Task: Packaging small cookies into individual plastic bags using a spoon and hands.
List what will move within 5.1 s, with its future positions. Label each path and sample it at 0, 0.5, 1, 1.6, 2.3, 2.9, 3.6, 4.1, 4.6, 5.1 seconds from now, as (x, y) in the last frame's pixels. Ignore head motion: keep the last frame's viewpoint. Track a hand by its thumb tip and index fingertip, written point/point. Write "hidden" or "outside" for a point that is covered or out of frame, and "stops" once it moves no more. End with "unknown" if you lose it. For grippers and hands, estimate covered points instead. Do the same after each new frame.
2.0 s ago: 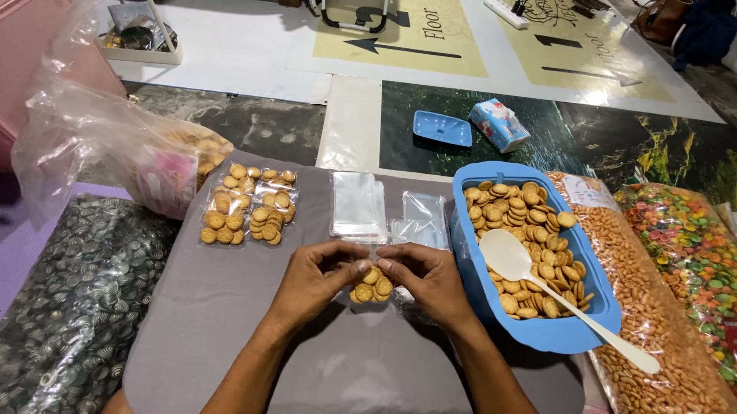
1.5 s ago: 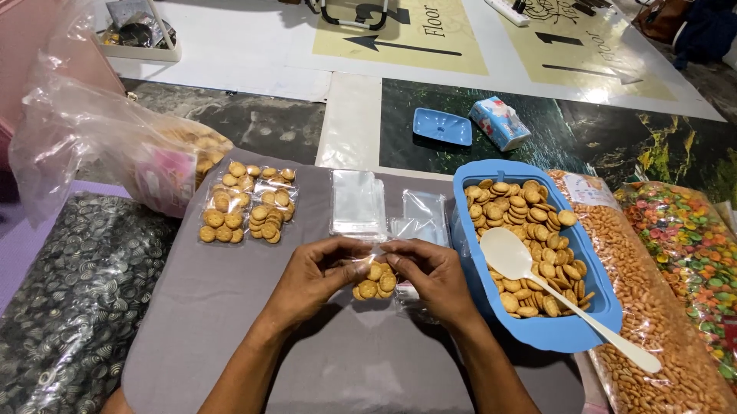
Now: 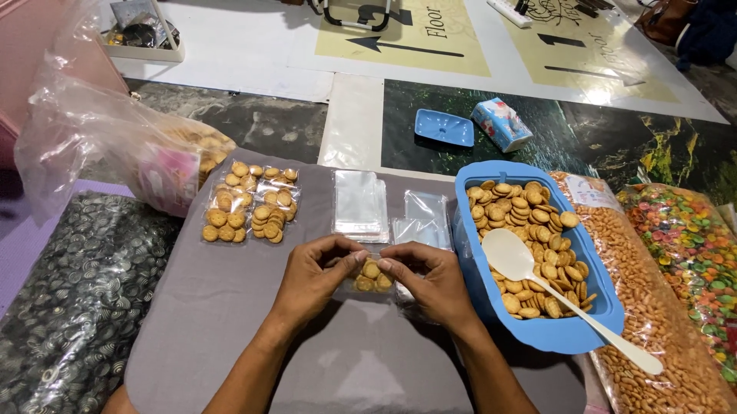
small clear bag full of cookies: (371, 276) (378, 269) (379, 294) (382, 258) (350, 281) (215, 238) (226, 240) stops
left hand: (366, 257)/(366, 252) (371, 269)/(368, 239) (365, 284)/(368, 254) (333, 236)/(367, 254) (332, 291)/(335, 281) (198, 251)/(197, 238) (203, 245)/(191, 253) (252, 264)/(248, 250) (393, 289)/(401, 271) (407, 275)/(423, 256)
right hand: (381, 265)/(380, 255) (391, 257)/(388, 249) (386, 309)/(370, 278) (389, 275)/(386, 259) (364, 297)/(361, 280) (375, 269)/(371, 253) (380, 262)/(378, 251) (396, 263)/(395, 250) (437, 323)/(437, 305) (439, 325)/(434, 312)

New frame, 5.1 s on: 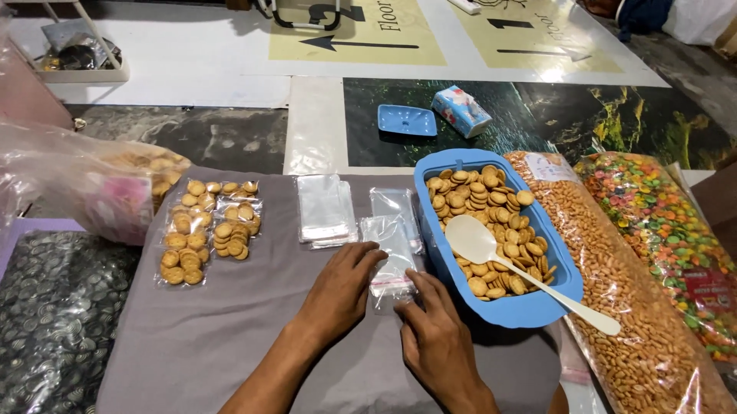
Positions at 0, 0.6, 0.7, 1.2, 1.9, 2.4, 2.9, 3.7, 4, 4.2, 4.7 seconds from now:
small clear plastic bag: (389, 253) (387, 251) (387, 250) (391, 257) (385, 309) (362, 309) (369, 312) (367, 308) (366, 305) (359, 302) (362, 308)
white plastic spoon: (512, 267) (512, 267) (512, 267) (512, 267) (512, 267) (512, 267) (511, 267) (506, 240) (520, 243) (559, 238) (561, 233)
left hand: (370, 277)/(384, 256) (366, 279)/(381, 259) (364, 280)/(381, 259) (366, 279)/(381, 260) (370, 314)/(400, 285) (380, 277)/(381, 282) (382, 275)/(377, 285) (379, 272)/(371, 271) (380, 272)/(387, 252) (376, 265)/(384, 255) (369, 259)/(377, 243)
right hand: (408, 323)/(400, 311) (400, 299)/(397, 280) (401, 298)/(398, 284) (398, 315)/(400, 304) (407, 295)/(414, 266) (554, 293)/(595, 273) (568, 312)/(593, 293) (511, 247)/(513, 240) (532, 247)/(533, 240) (583, 241)/(581, 237) (583, 234)/(582, 229)

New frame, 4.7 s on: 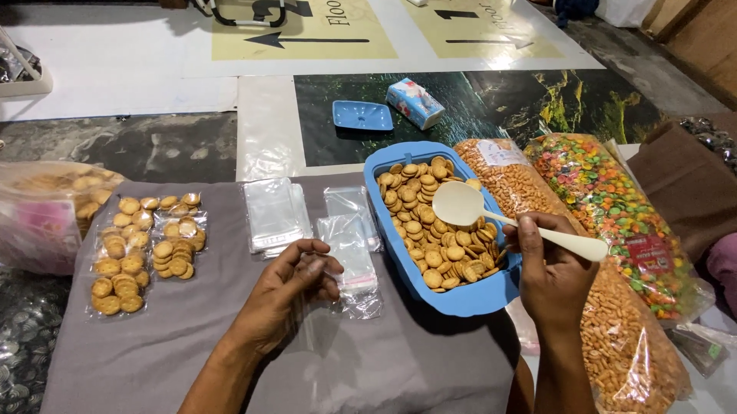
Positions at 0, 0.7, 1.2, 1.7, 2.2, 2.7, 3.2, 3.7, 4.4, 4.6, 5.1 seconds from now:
small clear plastic bag: (316, 316) (310, 317) (317, 306) (315, 305) (321, 308) (332, 301) (332, 304) (332, 303) (336, 308) stops
white plastic spoon: (506, 221) (477, 230) (474, 229) (488, 219) (472, 223) (462, 218) (472, 221) (489, 220) (452, 255) (448, 256) (446, 261)
pair of small round cookies: hidden hidden hidden (415, 214) (404, 228) (401, 219) (403, 225) (412, 216) (372, 271) (370, 275) (371, 284)
left hand: (318, 265)/(326, 247) (321, 272)/(332, 259) (337, 282)/(328, 276) (329, 281)/(325, 281) (340, 290)/(331, 260) (344, 290)/(343, 280) (339, 288)/(337, 269) (338, 286)/(337, 268) (342, 292)/(343, 269) stops
right hand: (523, 222)/(521, 217) (492, 237)/(483, 231) (492, 226)/(485, 226) (517, 214)/(509, 214) (495, 218)/(487, 216) (479, 218)/(470, 216) (498, 215)/(489, 217) (519, 213)/(511, 212) (485, 243)/(470, 241) (482, 244)/(465, 244) (479, 249)/(466, 249)

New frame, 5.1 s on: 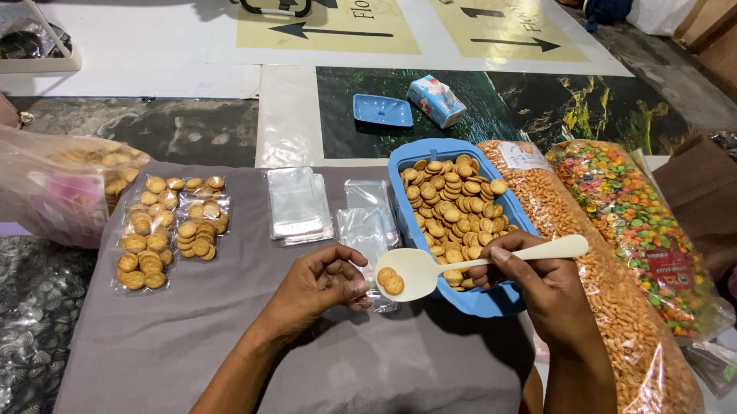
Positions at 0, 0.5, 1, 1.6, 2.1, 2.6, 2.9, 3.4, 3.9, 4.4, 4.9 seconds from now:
small clear plastic bag: (354, 305) (355, 315) (359, 318) (374, 312) (366, 315) stops
white plastic spoon: (468, 263) (452, 264) (441, 245) (575, 220) (516, 226) (519, 224) (522, 225) (506, 226) (505, 228) (524, 223) (524, 225)
pair of small round cookies: (390, 281) (380, 291) (377, 300) (376, 302) (368, 300) (370, 302) (368, 300) stops
left hand: (362, 287)/(366, 263) (367, 302)/(374, 271) (368, 309)/(375, 267) stops
right hand: (503, 254)/(489, 253) (472, 261)/(464, 261) (435, 251)/(432, 243) (578, 214)/(582, 207) (514, 224)/(515, 220) (518, 222)/(516, 218) (521, 225)/(519, 219) (505, 224)/(499, 222) (508, 225)/(504, 222) (529, 219)/(523, 215) (531, 220)/(524, 220)

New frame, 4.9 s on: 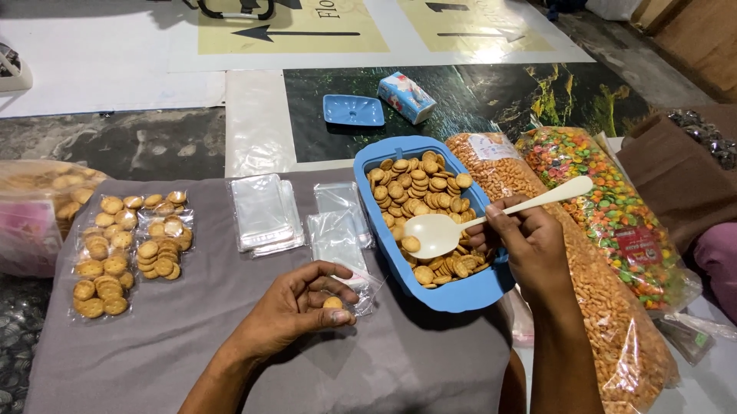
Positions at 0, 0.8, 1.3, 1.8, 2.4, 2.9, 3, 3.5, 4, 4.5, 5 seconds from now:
small clear plastic bag: (339, 319) (339, 318) (337, 319) (336, 329) (335, 332) (332, 340) (332, 339) (327, 337) (328, 316) (335, 335) (332, 341)
white plastic spoon: (488, 216) (463, 210) (485, 208) (448, 231) (437, 241) (415, 258) (415, 256) (409, 255) (422, 247) (424, 250) (415, 252)
pair of small round cookies: (333, 305) (332, 304) (331, 304) (331, 314) (320, 322) (322, 321) (320, 320) (310, 338) (312, 322) (323, 333) (322, 340)
pair of small round cookies: (410, 244) (398, 234) (405, 226) (370, 271) (367, 292) (349, 322) (348, 319) (338, 310) (339, 292) (340, 298) (346, 299)
left hand: (341, 316)/(349, 273) (341, 317)/(349, 273) (341, 319)/(349, 274) (339, 336)/(357, 279) (340, 339)/(355, 280) (342, 346)/(361, 288) (343, 341)/(359, 288) (343, 334)/(355, 291) (354, 302)/(361, 272) (326, 299)/(347, 252) (337, 294)/(348, 249)
right hand: (495, 210)/(488, 211) (462, 207)/(461, 206) (494, 201)/(487, 200) (457, 228)/(449, 223) (441, 240)/(435, 235) (413, 262)/(409, 259) (413, 258)/(410, 257) (408, 257)/(404, 254) (425, 243)/(421, 241) (424, 246)/(420, 244) (420, 251)/(414, 247)

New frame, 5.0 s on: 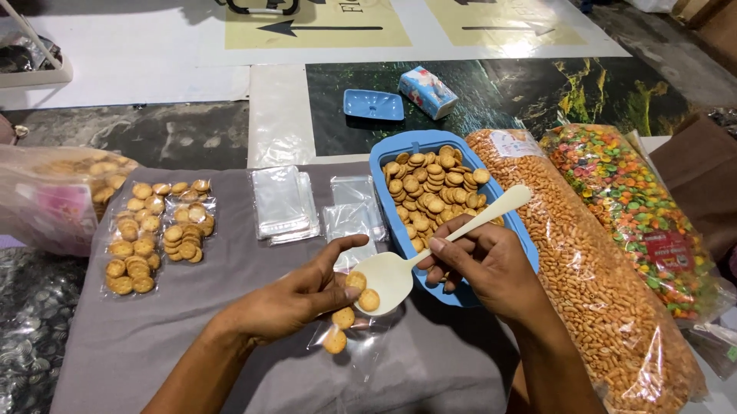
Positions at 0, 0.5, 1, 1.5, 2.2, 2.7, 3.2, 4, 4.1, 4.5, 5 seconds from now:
small clear plastic bag: (348, 331) (343, 314) (347, 326) (347, 329) (347, 332) (347, 336) (344, 337) (348, 338) (348, 339) (347, 339) (346, 315)
white plastic spoon: (434, 247) (463, 233) (460, 227) (453, 238) (445, 250) (447, 248) (442, 252) (447, 249) (447, 250) (438, 257) (432, 249)
pair of small round cookies: (339, 330) (317, 340) (315, 348) (312, 351) (319, 351) (312, 356) hidden hidden hidden hidden (331, 310)
pair of small round cookies: (363, 291) (386, 268) (383, 255) (381, 279) (379, 300) (382, 297) (381, 299) (384, 303) (384, 305) (377, 314) (364, 291)
left hand: (354, 285)/(366, 242) (348, 316)/(362, 243) (350, 329)/(364, 251) (345, 334)/(369, 251) (348, 340)/(370, 267) (346, 354)/(376, 262) (353, 348)/(377, 266) (345, 352)/(377, 267) (344, 354)/(377, 269) (354, 357)/(382, 263) (362, 322)/(366, 263)
right hand: (438, 246)/(433, 242) (472, 229)/(465, 229) (473, 222)/(469, 216) (463, 235)/(457, 231) (454, 248)/(447, 241) (456, 245)/(449, 239) (447, 249)/(441, 243) (454, 248)/(446, 241) (453, 250)/(445, 245) (443, 261)/(437, 253) (425, 258)/(423, 258)

